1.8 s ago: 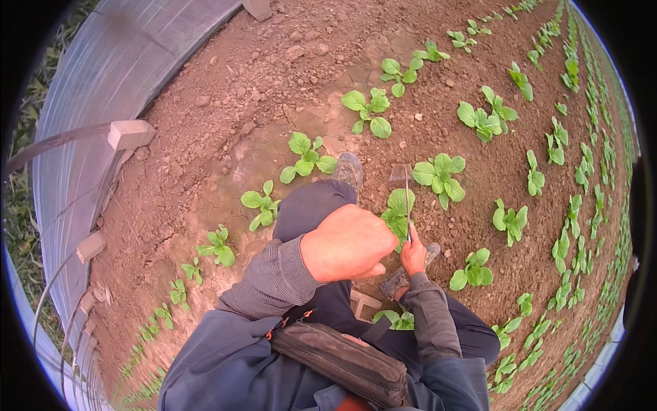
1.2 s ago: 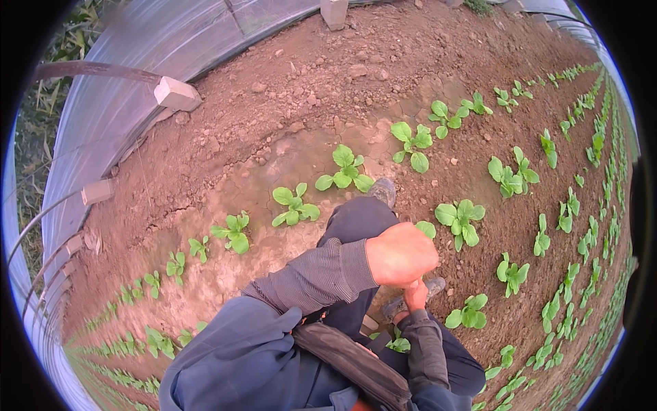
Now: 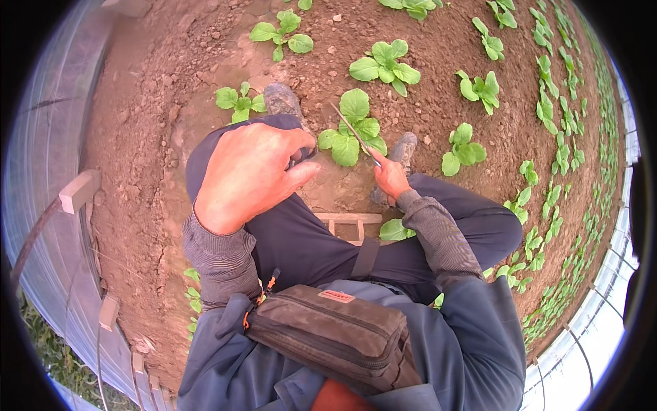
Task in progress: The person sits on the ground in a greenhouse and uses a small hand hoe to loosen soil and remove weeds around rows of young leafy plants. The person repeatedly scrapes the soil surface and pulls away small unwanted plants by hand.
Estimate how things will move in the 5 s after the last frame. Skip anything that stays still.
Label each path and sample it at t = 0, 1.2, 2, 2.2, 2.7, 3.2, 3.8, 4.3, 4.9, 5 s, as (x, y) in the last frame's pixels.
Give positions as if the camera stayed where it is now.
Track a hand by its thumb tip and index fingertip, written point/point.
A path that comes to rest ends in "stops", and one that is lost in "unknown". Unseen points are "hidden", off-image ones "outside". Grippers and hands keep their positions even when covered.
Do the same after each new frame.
small metal hand hoe: (355, 135) (400, 120) (381, 119) (358, 77) (326, 71) (326, 115) (327, 119) (337, 111) (378, 66) (374, 64)
left hand: (304, 168)/(304, 147) (310, 177)/(314, 151) (301, 179)/(302, 154) (297, 186)/(299, 158) (303, 187)/(294, 162) (300, 180)/(295, 155) (298, 172)/(294, 150) (322, 171)/(317, 150) (269, 42)/(257, 31) (290, 42)/(261, 26)
right hand: (379, 167)/(371, 147) (415, 155)/(411, 137) (395, 151)/(391, 133) (370, 108)/(367, 94) (333, 102)/(334, 87) (349, 151)/(341, 131) (350, 145)/(341, 128) (354, 148)/(348, 131) (390, 139)/(385, 138) (392, 144)/(389, 147)

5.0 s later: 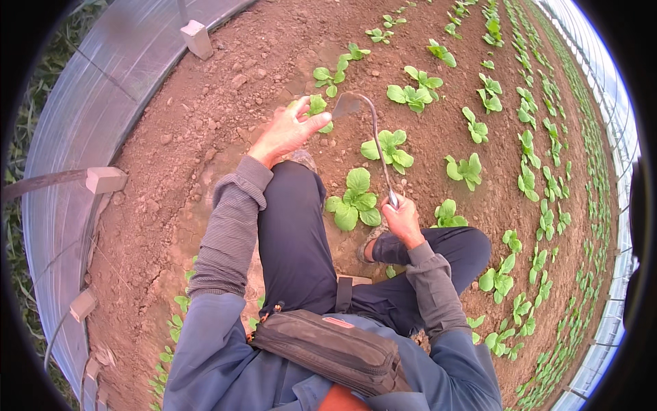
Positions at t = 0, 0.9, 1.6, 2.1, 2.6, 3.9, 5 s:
small metal hand hoe: (378, 144) (397, 134) (397, 136) (406, 147) (412, 166) (429, 161) (380, 137)
left hand: (327, 116)/(308, 102) (384, 82)/(376, 76) (373, 101)/(378, 101) (372, 105)/(380, 108) (375, 111)/(382, 116) (408, 122)/(392, 127) (348, 93)/(333, 86)
right hand: (385, 207)/(383, 209) (393, 207)/(392, 196) (422, 201)/(420, 198) (435, 213)/(433, 210) (439, 227)/(440, 227) (447, 225)/(440, 218) (394, 197)/(392, 195)

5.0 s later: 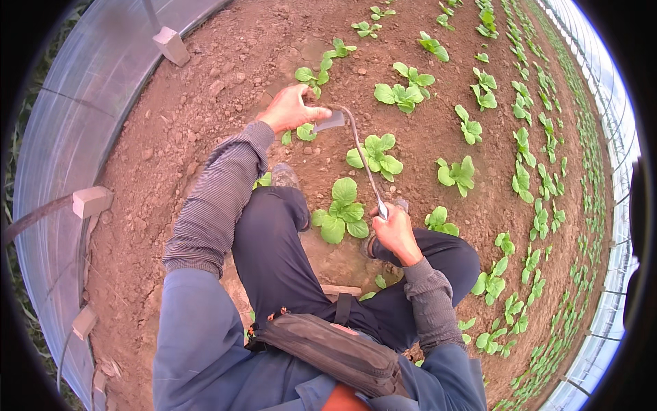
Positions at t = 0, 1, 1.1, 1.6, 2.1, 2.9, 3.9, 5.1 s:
small metal hand hoe: (361, 155) (352, 169) (353, 165) (346, 74) (353, 33) (339, 43) (331, 35) (291, 86)
left hand: (324, 106)/(308, 98) (280, 147)/(280, 138) (267, 143)/(265, 128) (228, 124)/(206, 106) stops
right hand: (377, 218)/(375, 215) (373, 207)/(376, 206) (372, 207)/(372, 206) (348, 104)/(347, 98) (350, 46)/(351, 40) (341, 60)/(342, 49) (326, 48)/(331, 43) (302, 107)/(298, 94)

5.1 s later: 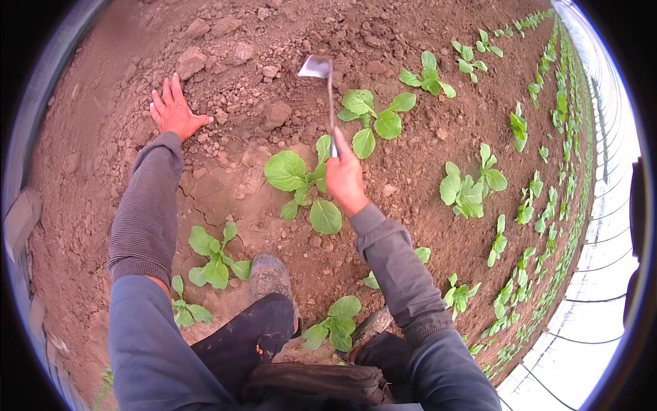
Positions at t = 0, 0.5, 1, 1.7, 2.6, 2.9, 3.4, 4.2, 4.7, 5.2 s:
small metal hand hoe: (332, 106) (376, 87) (352, 97) (357, 84) (421, 60) (424, 97) (431, 88) (422, 91) (435, 110) (419, 136)
right hand: (335, 157)/(338, 127) (363, 123)/(373, 102) (352, 162)/(356, 128) (356, 138)/(360, 108) (415, 86)/(419, 73) (421, 137)/(422, 118) (429, 125)/(433, 104) (425, 137)/(427, 112) (437, 156)/(438, 133) (427, 176)/(426, 152)

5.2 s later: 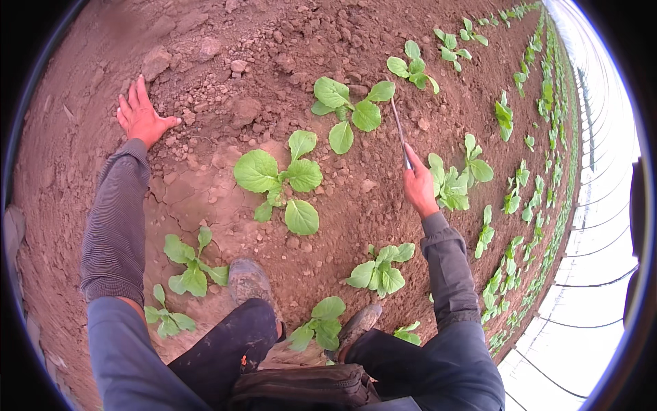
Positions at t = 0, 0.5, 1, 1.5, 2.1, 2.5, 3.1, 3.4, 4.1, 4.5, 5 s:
small metal hand hoe: (398, 126) (385, 104) (390, 111) (389, 115) (403, 123) (384, 116) (399, 127) (392, 139) (390, 148) (374, 172) (351, 184)
right hand: (409, 167)/(406, 143) (393, 148)/(392, 123) (397, 171)/(399, 141) (395, 175)/(398, 145) (400, 172)/(407, 146) (381, 165)/(384, 138) (390, 180)/(395, 154) (388, 186)/(394, 160) (380, 201)/(389, 173) (367, 223)/(374, 195) (350, 241)/(358, 213)

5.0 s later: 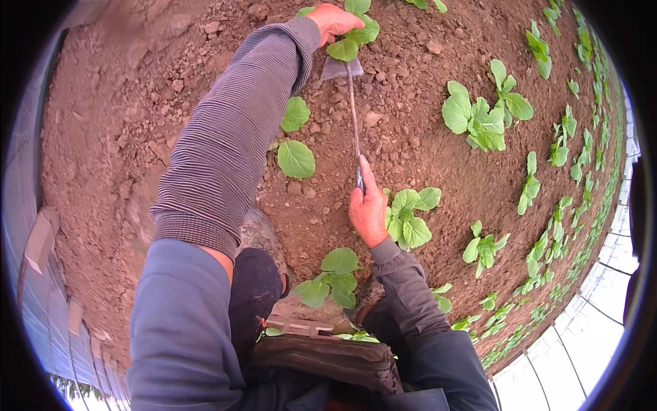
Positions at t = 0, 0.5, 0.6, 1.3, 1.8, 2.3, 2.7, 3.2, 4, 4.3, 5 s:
small metal hand hoe: (354, 121) (320, 96) (311, 81) (334, 85) (339, 77) (341, 89) (340, 90) (336, 99) (328, 99) (300, 84) (322, 127)
left hand: (358, 24)/(350, 30) (362, 16)/(337, 11) (370, 20)/(350, 12) (373, 8)/(353, 16) (377, 9)/(357, 14) (357, 9)/(348, 14) (288, 64)/(274, 58) (300, 119)/(298, 102) (283, 157)/(283, 132) (272, 155)/(274, 127) (262, 154)/(269, 139)
right hand: (360, 186)/(365, 153) (341, 150)/(335, 119) (333, 117)/(323, 89) (351, 138)/(343, 111) (355, 127)/(349, 97) (365, 143)/(357, 115) (370, 148)/(361, 118) (366, 157)/(356, 129) (352, 158)/(347, 129) (324, 134)/(318, 109) (344, 193)/(340, 160)

